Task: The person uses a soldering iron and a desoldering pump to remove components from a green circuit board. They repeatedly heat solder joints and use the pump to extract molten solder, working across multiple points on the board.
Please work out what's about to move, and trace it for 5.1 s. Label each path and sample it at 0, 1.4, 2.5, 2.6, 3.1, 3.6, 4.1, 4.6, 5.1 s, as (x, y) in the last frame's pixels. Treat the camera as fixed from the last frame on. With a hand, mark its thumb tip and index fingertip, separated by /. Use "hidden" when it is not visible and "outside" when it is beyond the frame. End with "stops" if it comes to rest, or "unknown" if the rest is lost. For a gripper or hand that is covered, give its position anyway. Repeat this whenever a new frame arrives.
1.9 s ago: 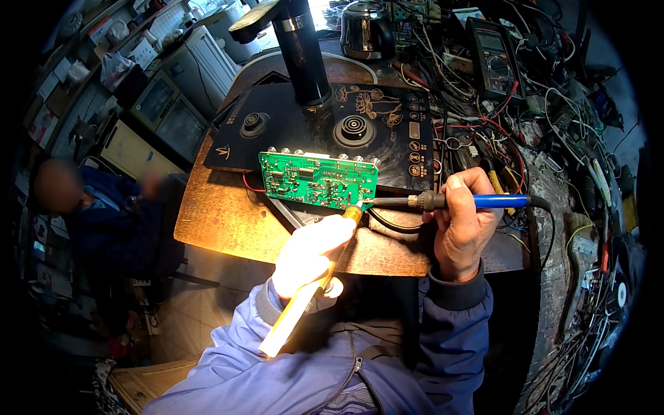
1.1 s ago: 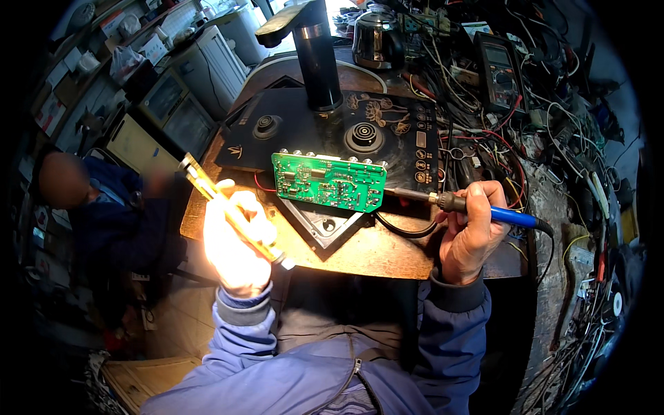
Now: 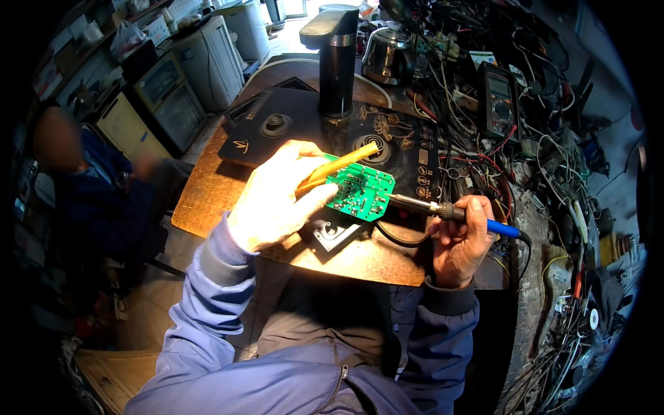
blue-handled soldering iron: (458, 214) (470, 217) (451, 225) (453, 225) (455, 229) (464, 230) (464, 233) (460, 233) (459, 234)
yellow desoldering pump: (322, 174) (186, 199) (236, 178) (272, 162) (333, 144) (345, 154) (349, 149) (345, 152) (340, 152)
left hand: (331, 193)/(327, 161) (162, 168)/(185, 178) (247, 181)/(263, 177) (288, 169)/(296, 170) (350, 160)/(345, 154) (360, 166)/(340, 164) (360, 170)/(342, 166) (356, 172)/(340, 163) (354, 172)/(338, 166)
right hand: (477, 199)/(464, 207) (489, 202)/(473, 207) (465, 207)/(458, 217) (467, 206)/(459, 216) (472, 211)/(461, 218) (484, 215)/(474, 221) (483, 214)/(473, 225) stops

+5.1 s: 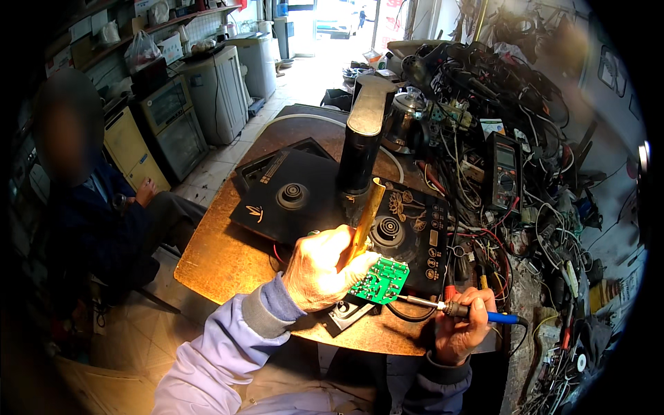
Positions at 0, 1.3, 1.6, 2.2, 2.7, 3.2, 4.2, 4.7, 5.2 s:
blue-handled soldering iron: (462, 311) (461, 311) (462, 311) (467, 312) (457, 322) (443, 325) stops
right hand: (481, 296)/(470, 303) (481, 298)/(470, 302) (480, 298)/(470, 302) (491, 313)/(472, 303) (472, 317)/(463, 310) (449, 328)/(452, 317) (456, 326)/(449, 321) stops

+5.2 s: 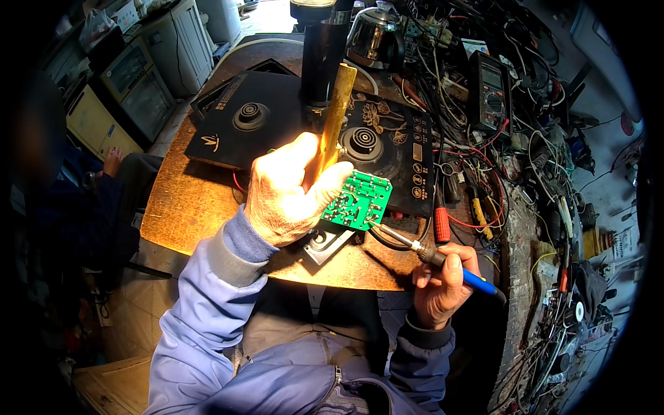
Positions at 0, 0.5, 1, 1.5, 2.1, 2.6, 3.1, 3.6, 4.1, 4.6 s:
right hand: (453, 257)/(446, 250) (452, 248)/(443, 248) (454, 244)/(444, 245) (453, 244)/(445, 246) (454, 244)/(446, 245) (450, 249)/(447, 245) stops

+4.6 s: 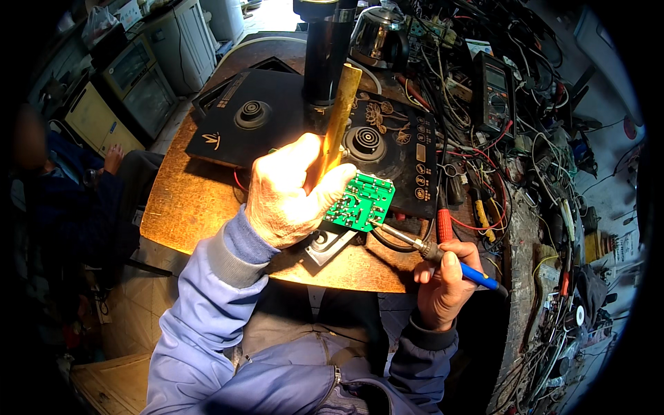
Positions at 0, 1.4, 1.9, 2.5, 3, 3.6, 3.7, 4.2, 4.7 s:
yellow desoldering pump: (332, 141) (339, 151) (337, 154) (317, 159) (252, 140) (239, 158) (247, 158) (257, 166) (251, 180)
left hand: (350, 172)/(325, 168) (356, 172)/(332, 167) (352, 179)/(336, 166) (338, 185)/(323, 168) (266, 157)/(284, 136) (314, 194)/(285, 120) (313, 187)/(279, 107) (320, 174)/(286, 127) (302, 169)/(286, 138)

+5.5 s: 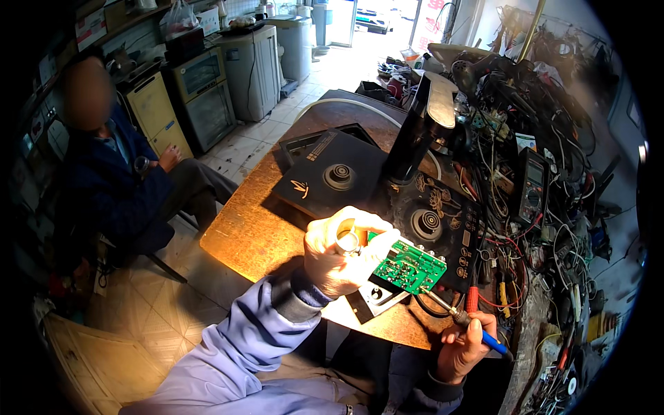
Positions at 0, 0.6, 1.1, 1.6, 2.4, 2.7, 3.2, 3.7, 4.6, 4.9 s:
left hand: (388, 239)/(379, 208) (388, 238)/(375, 205) (390, 240)/(379, 206) (385, 237)/(377, 215) (387, 243)/(368, 196) (388, 242)/(378, 229) (392, 243)/(366, 185) (398, 259)/(362, 177) (396, 252)/(367, 181) (397, 248)/(366, 190)

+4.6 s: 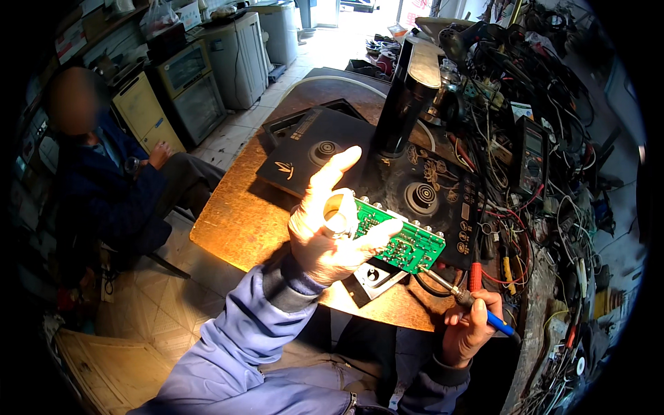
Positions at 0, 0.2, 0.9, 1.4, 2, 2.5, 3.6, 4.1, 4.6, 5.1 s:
blue-handled soldering iron: (470, 303) (470, 304) (471, 304) (472, 303) (476, 302) (473, 303) (473, 302) (479, 299) (489, 304) (469, 297)
yellow desoldering pump: (338, 220) (330, 218) (337, 226) (344, 224) (350, 231) (345, 231) (350, 237) (368, 237) (389, 242) (339, 193)
left hand: (389, 230)/(351, 155) (391, 226)/(351, 165) (389, 225)/(374, 194) (382, 221)/(354, 162) (391, 229)/(369, 196) (396, 241)/(355, 158) (386, 217)/(382, 211) (391, 233)/(385, 218) (403, 242)/(392, 224) (366, 213)/(357, 186)
right hand: (481, 301)/(477, 297) (480, 300)/(476, 298) (482, 302)/(477, 299) (483, 301)/(479, 297) (487, 300)/(483, 296) (483, 300)/(479, 297) (485, 300)/(481, 296) (495, 297)/(487, 290) (502, 299)/(494, 295) (480, 296)/(477, 292)

